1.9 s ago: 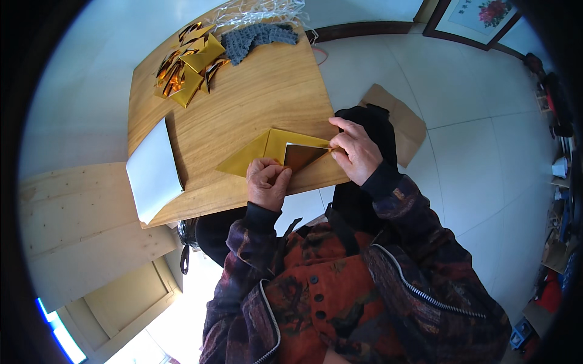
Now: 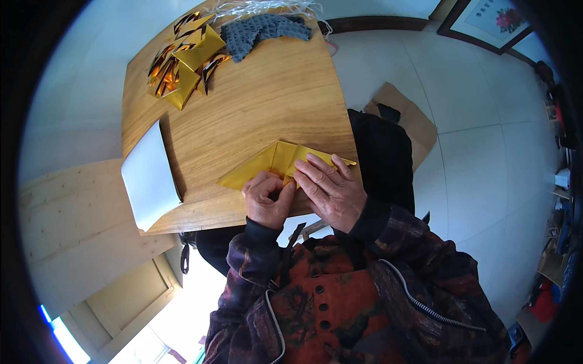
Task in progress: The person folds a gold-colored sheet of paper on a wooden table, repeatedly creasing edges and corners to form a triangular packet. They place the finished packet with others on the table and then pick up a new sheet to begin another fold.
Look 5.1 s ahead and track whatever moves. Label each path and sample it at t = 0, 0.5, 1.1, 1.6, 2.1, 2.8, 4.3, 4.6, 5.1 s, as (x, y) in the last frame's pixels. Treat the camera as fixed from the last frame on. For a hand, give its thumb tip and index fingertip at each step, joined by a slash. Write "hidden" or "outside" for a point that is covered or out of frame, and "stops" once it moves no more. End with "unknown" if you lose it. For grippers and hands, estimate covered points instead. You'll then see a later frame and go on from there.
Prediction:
gold foil paper sheet: (285, 165) (286, 165) (286, 166) (284, 166) (285, 164) (288, 161) (299, 157) (284, 158) (284, 162)
left hand: (293, 187)/(285, 192) (293, 189)/(285, 196) (294, 189)/(286, 195) (293, 188)/(285, 194) (294, 182)/(286, 189) (288, 186)/(291, 178) (299, 201)/(308, 178) (298, 200)/(308, 176) (271, 185)/(277, 175)
right hand: (313, 199)/(297, 175) (307, 203)/(297, 173) (307, 205)/(296, 169) (308, 205)/(298, 165) (302, 203)/(296, 163) (305, 193)/(301, 155) (368, 148)/(354, 122) (321, 166)/(312, 139) (297, 181)/(303, 139)

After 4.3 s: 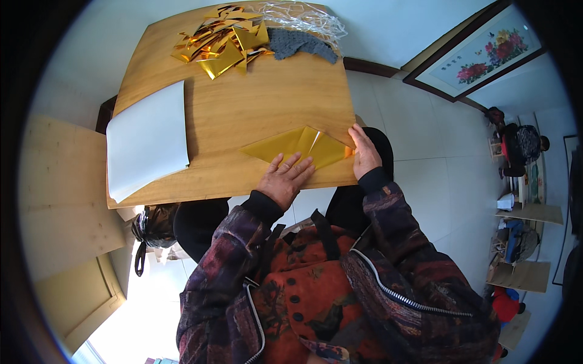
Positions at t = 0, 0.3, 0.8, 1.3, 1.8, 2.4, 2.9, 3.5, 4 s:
gold foil paper sheet: (303, 149) (295, 146) (296, 148) (293, 149) (292, 147) (299, 165) (300, 160) stops
left hand: (296, 189)/(312, 166) (296, 188)/(312, 165) (282, 166)/(291, 157) (273, 145)/(272, 131) (269, 141)/(262, 132) (285, 186)/(286, 180) (280, 177)/(285, 171) (281, 161)/(281, 150) (284, 161)/(281, 150)
right hand: (358, 150)/(352, 128) (325, 157)/(326, 133) (300, 169)/(315, 133) (294, 172)/(309, 130) (300, 162)/(310, 123) (325, 162)/(322, 157) (323, 186)/(317, 158) (326, 187)/(319, 159) (324, 192)/(318, 160)

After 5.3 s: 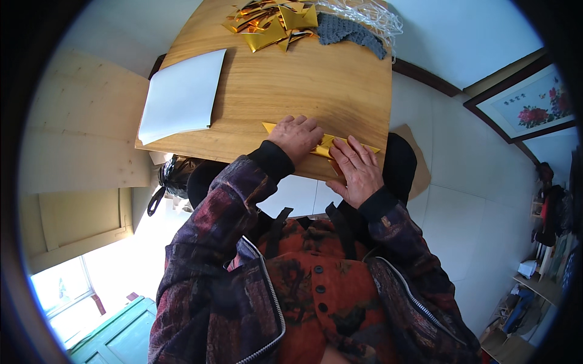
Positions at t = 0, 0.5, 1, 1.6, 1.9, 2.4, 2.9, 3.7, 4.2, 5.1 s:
gold foil paper sheet: (322, 145) (324, 141) (323, 142) (321, 143) (320, 143) (320, 146) (324, 146) (311, 147) (310, 145) (307, 139)
left hand: (313, 145)/(314, 140) (315, 148)/(310, 144) (322, 172)/(313, 138) (321, 190)/(329, 144) (318, 188)/(332, 147) (319, 186)/(334, 151) (320, 186)/(333, 148) (306, 163)/(319, 139) (310, 167)/(318, 142) (316, 171)/(321, 144)

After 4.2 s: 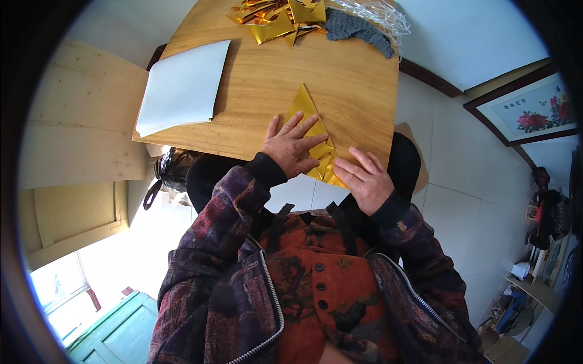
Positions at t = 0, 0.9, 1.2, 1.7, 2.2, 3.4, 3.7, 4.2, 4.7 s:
gold foil paper sheet: (314, 141) (312, 135) stops
left hand: (313, 164)/(323, 138) (319, 167)/(326, 140) (319, 166)/(326, 140) (311, 165)/(326, 140) (305, 164)/(320, 135) (306, 157)/(324, 136) stops
right hand: (352, 182)/(338, 170) (347, 173)/(338, 167) (342, 179)/(334, 172) (337, 159)/(338, 156) (332, 147)/(338, 146) (329, 139)/(337, 144) (336, 144)/(340, 142) (332, 158)/(332, 144) (320, 188)/(318, 152)

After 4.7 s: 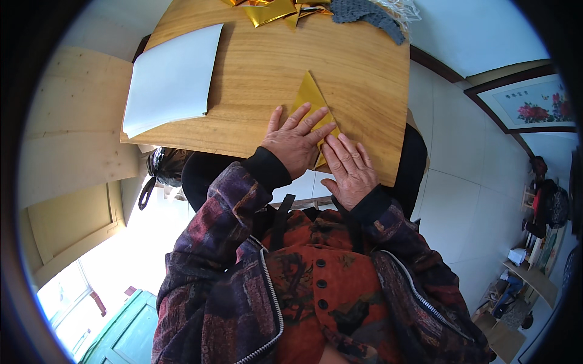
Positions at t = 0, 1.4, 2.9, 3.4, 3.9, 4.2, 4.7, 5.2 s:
gold foil paper sheet: (315, 125) (311, 123) (312, 120) (315, 121) (315, 123) (323, 146) (331, 162) (330, 166)
right hand: (326, 182)/(325, 146) (325, 182)/(321, 146) (316, 197)/(311, 160) (342, 187)/(352, 155) (332, 171)/(333, 151) (342, 173)/(342, 168) (355, 176)/(352, 158) (361, 181)/(355, 159)

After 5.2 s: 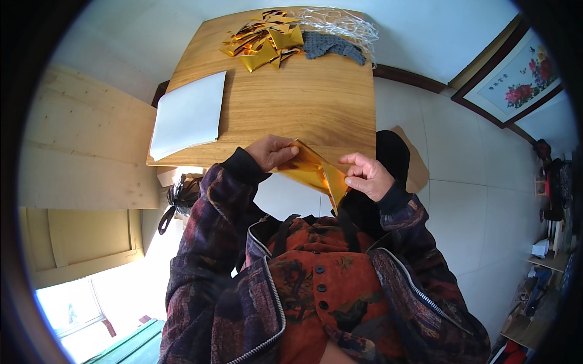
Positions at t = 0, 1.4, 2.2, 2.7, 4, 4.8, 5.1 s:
gold foil paper sheet: (316, 171) (324, 157) (317, 163) (315, 161) (313, 154) stops
left hand: (298, 152)/(304, 154) (303, 157)/(301, 155) (309, 167)/(317, 137) (308, 173)/(318, 136) (301, 160)/(316, 136) (304, 159)/(321, 140) (303, 160)/(319, 142)
right hand: (345, 180)/(338, 164) (323, 163)/(325, 156) (335, 182)/(320, 168) (332, 182)/(324, 174) (321, 155)/(331, 153) stops

